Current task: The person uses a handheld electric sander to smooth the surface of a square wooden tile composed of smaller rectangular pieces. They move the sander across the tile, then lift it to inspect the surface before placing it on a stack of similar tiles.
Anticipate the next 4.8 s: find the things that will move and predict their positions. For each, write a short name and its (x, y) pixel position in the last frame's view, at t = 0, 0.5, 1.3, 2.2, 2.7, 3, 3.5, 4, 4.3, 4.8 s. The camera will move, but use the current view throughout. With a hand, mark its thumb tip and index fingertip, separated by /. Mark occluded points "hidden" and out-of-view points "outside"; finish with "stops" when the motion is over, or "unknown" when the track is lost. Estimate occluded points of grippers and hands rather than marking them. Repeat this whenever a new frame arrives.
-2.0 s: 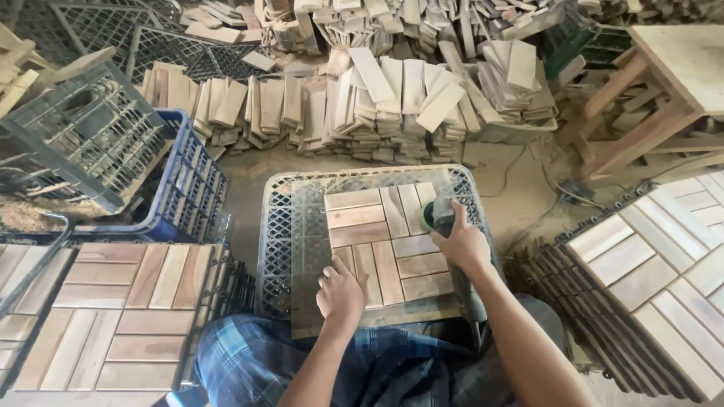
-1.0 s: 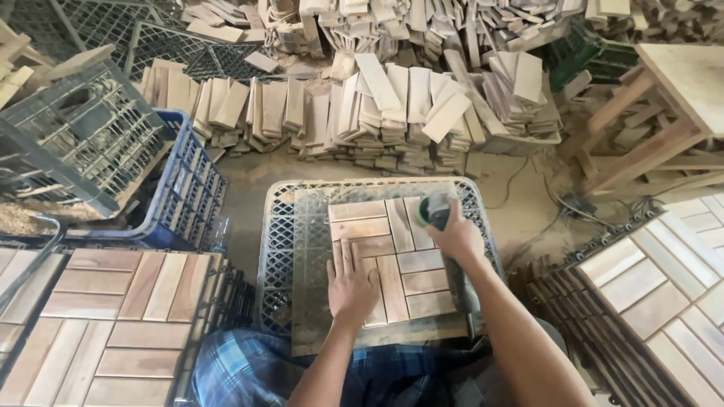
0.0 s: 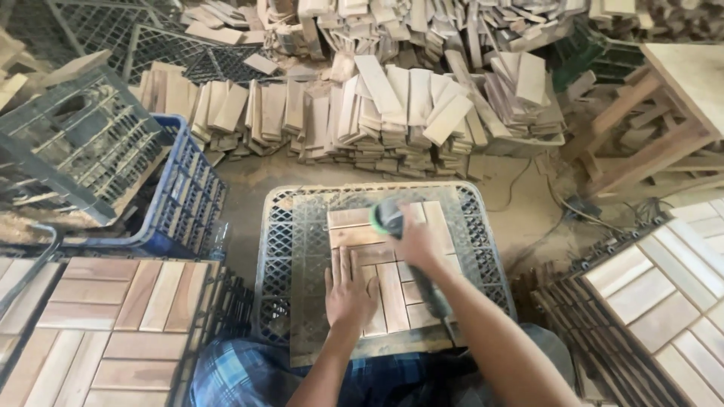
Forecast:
handheld electric sander with green disc: (414, 260) (404, 244) (422, 256) (434, 300) (444, 311) (462, 285) (449, 278) (461, 287) (460, 283) (464, 277)
left hand: (378, 280)/(353, 253) (381, 282)/(352, 254) (375, 281)/(353, 252) (370, 279)/(353, 253) (377, 242)/(372, 214) (375, 243)/(371, 217) (361, 266)/(332, 246) (389, 307)/(348, 282) (383, 292)/(354, 269) (388, 273)/(368, 247)
right hand: (386, 239)/(399, 207) (379, 224)/(390, 193) (390, 234)/(401, 202) (399, 280)/(413, 243) (412, 288)/(425, 249) (436, 258)/(451, 226) (421, 256)/(438, 221) (433, 262)/(455, 228) (429, 261)/(452, 229) (432, 257)/(453, 223)

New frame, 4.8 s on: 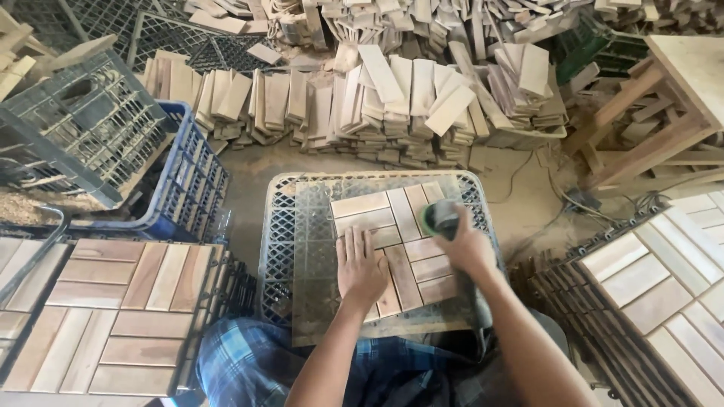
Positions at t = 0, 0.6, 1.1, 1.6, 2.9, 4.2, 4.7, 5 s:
handheld electric sander with green disc: (462, 263) (462, 248) (453, 235) (450, 225) (440, 227) (443, 278) (435, 292) (470, 275)
right hand: (430, 244)/(451, 211) (435, 226)/(455, 196) (425, 212)/(445, 183) (424, 200)/(444, 172) (409, 207)/(428, 175) (413, 258)/(428, 220) (402, 273)/(416, 233) (443, 248)/(467, 216)

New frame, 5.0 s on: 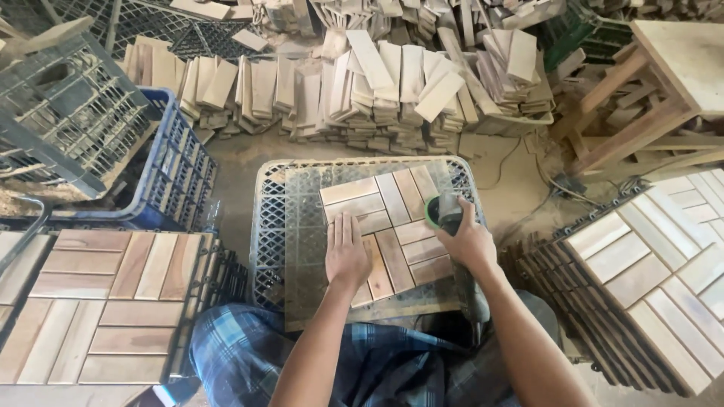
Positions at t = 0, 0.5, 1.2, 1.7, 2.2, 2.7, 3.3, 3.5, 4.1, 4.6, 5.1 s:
square wooden slat tile: (393, 230) (392, 230) (378, 227) stops
handheld electric sander with green disc: (462, 258) (459, 253) (430, 263) (447, 261) (449, 253) (443, 235) (416, 223) (398, 228) (392, 215) (380, 214) (386, 213)
left hand: (368, 244)/(352, 218) (369, 213)/(352, 183) (359, 253)/(323, 250) (372, 277)/(331, 252) (367, 241)/(349, 221) (372, 242)/(349, 217) (371, 242)/(350, 219) (369, 243)/(349, 219) stops
right hand: (435, 232)/(459, 200) (431, 226)/(451, 195) (398, 244)/(411, 206) (419, 240)/(437, 206) (419, 233)/(443, 201) (416, 215)/(435, 183) (389, 202)/(405, 173) (371, 214)/(379, 182) (360, 199)/(372, 170) (348, 198)/(362, 169) (355, 194)/(367, 166)

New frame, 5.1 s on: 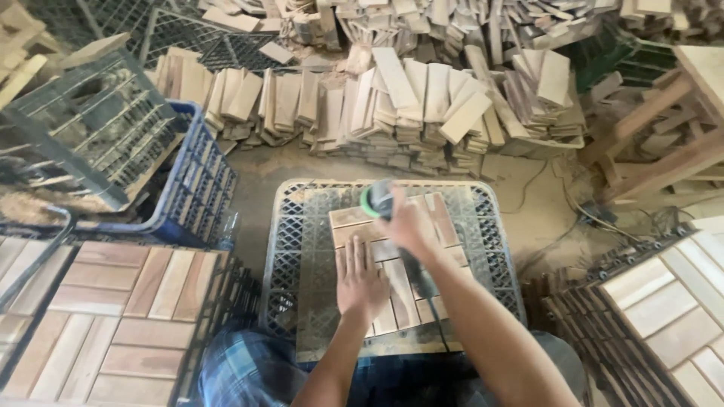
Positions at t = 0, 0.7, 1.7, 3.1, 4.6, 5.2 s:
handheld electric sander with green disc: (406, 241) (427, 259) (458, 287) (450, 312) (417, 255) (412, 244)
left hand: (384, 274)/(367, 243) (385, 269)/(366, 243) (365, 246)/(343, 227) (377, 271)/(358, 245) stops
right hand: (375, 219)/(389, 190) (397, 247)/(411, 210) (431, 264)/(449, 229) (420, 291)/(434, 250) (386, 237)/(397, 203) (383, 226)/(398, 190)

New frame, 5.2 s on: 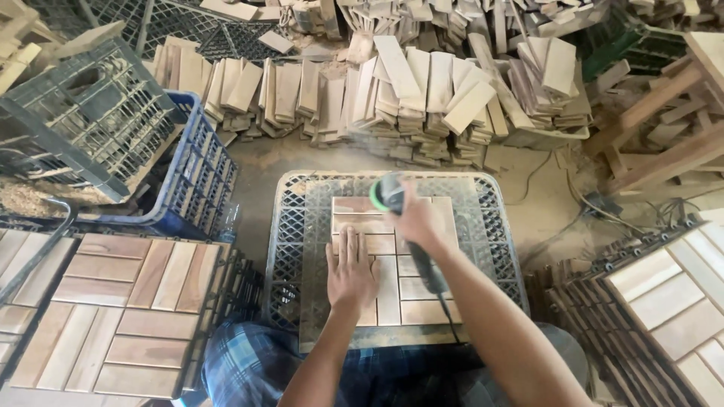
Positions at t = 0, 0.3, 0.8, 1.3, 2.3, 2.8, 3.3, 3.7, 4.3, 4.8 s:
handheld electric sander with green disc: (415, 236) (440, 236) (425, 262) (433, 290) (451, 314) (459, 294) (471, 303) (478, 285) (468, 257) (453, 246)
left hand: (380, 263)/(362, 234) (379, 263)/(361, 234) (375, 261)/(345, 236) (373, 260)/(346, 237) (388, 230)/(379, 198) (369, 241)/(340, 223) (372, 269)/(334, 254) (378, 263)/(361, 237) (377, 259)/(358, 231) (379, 259)/(357, 231)
right hand: (386, 218)/(401, 181) (409, 217)/(426, 181) (391, 243)/(404, 209) (398, 266)/(411, 225) (419, 290)/(433, 251) (428, 268)/(447, 231) (436, 275)/(459, 240) (451, 257)/(475, 225) (441, 232)/(465, 202) (427, 222)/(448, 189)

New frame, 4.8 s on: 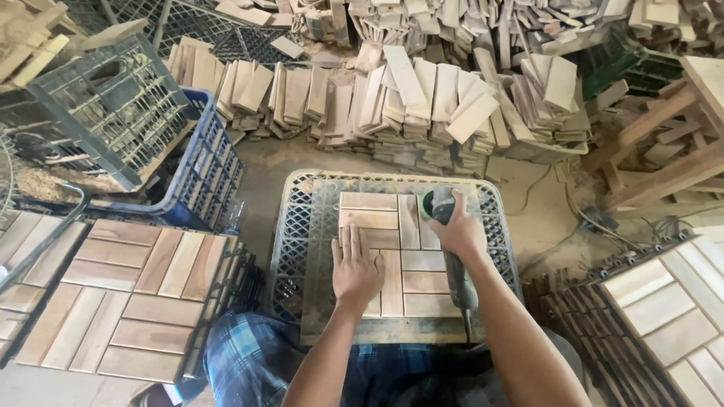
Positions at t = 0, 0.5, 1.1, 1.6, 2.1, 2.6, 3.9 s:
square wooden slat tile: (399, 252) (399, 252) (399, 252) (400, 252) (400, 251) (400, 252) (385, 262)
handheld electric sander with green disc: (454, 249) (435, 238) (413, 240) (407, 252) (417, 235) (461, 243) (454, 283)
left hand: (381, 259)/(361, 231) (381, 261)/(360, 231) (381, 260)/(357, 231) (381, 259)/(351, 233) (381, 260)/(350, 234) (380, 258)/(352, 232) (358, 267)/(340, 238)
right hand: (430, 225)/(451, 194) (413, 212)/(430, 183) (386, 219)/(396, 190) (374, 233)/(381, 199) (390, 213)/(400, 184) (436, 219)/(458, 190) (456, 245)/(459, 246)

